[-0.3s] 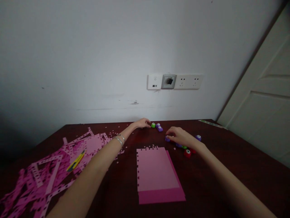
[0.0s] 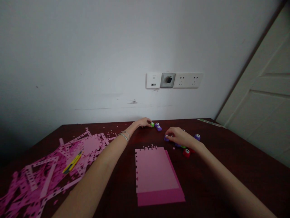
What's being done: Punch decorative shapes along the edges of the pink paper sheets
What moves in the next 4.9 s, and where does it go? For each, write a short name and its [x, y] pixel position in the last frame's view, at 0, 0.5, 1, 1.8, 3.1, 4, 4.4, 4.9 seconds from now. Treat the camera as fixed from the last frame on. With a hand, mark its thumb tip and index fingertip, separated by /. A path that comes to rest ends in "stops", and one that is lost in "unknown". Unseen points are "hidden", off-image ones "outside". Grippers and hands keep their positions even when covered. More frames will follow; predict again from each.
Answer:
green craft punch: [152, 125] [152, 125] [152, 123] [155, 140] [157, 143] stops
left hand: [153, 128]/[153, 125] [153, 128]/[153, 126] [153, 126]/[153, 125] [157, 144]/[156, 139] [155, 148]/[153, 143] [140, 153]/[137, 152] [139, 150]/[135, 150] [138, 148]/[135, 148]
right hand: [168, 136]/[166, 137] [168, 136]/[166, 137] [169, 135]/[167, 136] [162, 140]/[160, 139] [164, 145]/[162, 146] [163, 148]/[165, 150] [163, 148]/[165, 150] [161, 146]/[165, 149]

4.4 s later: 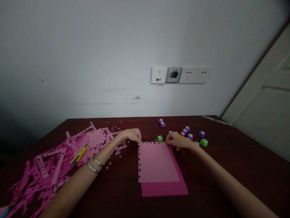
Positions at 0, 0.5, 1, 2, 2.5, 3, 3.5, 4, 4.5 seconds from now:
light pink paper sheet with punched edges: [158, 161] [156, 159] [154, 157] stops
left hand: [142, 144]/[139, 144] [142, 143]/[138, 143] [141, 141]/[137, 141] [142, 140]/[136, 141] [142, 139]/[135, 140] [154, 130]/[147, 134] [163, 139]/[155, 139] [164, 140]/[156, 140] [156, 140]/[154, 140]
right hand: [166, 143]/[168, 146] [165, 142]/[168, 144] [164, 141]/[167, 143] [165, 139]/[166, 143] [164, 138]/[166, 141] [160, 133]/[168, 140] [159, 138]/[165, 142] [162, 139]/[166, 140] [162, 135]/[167, 139]

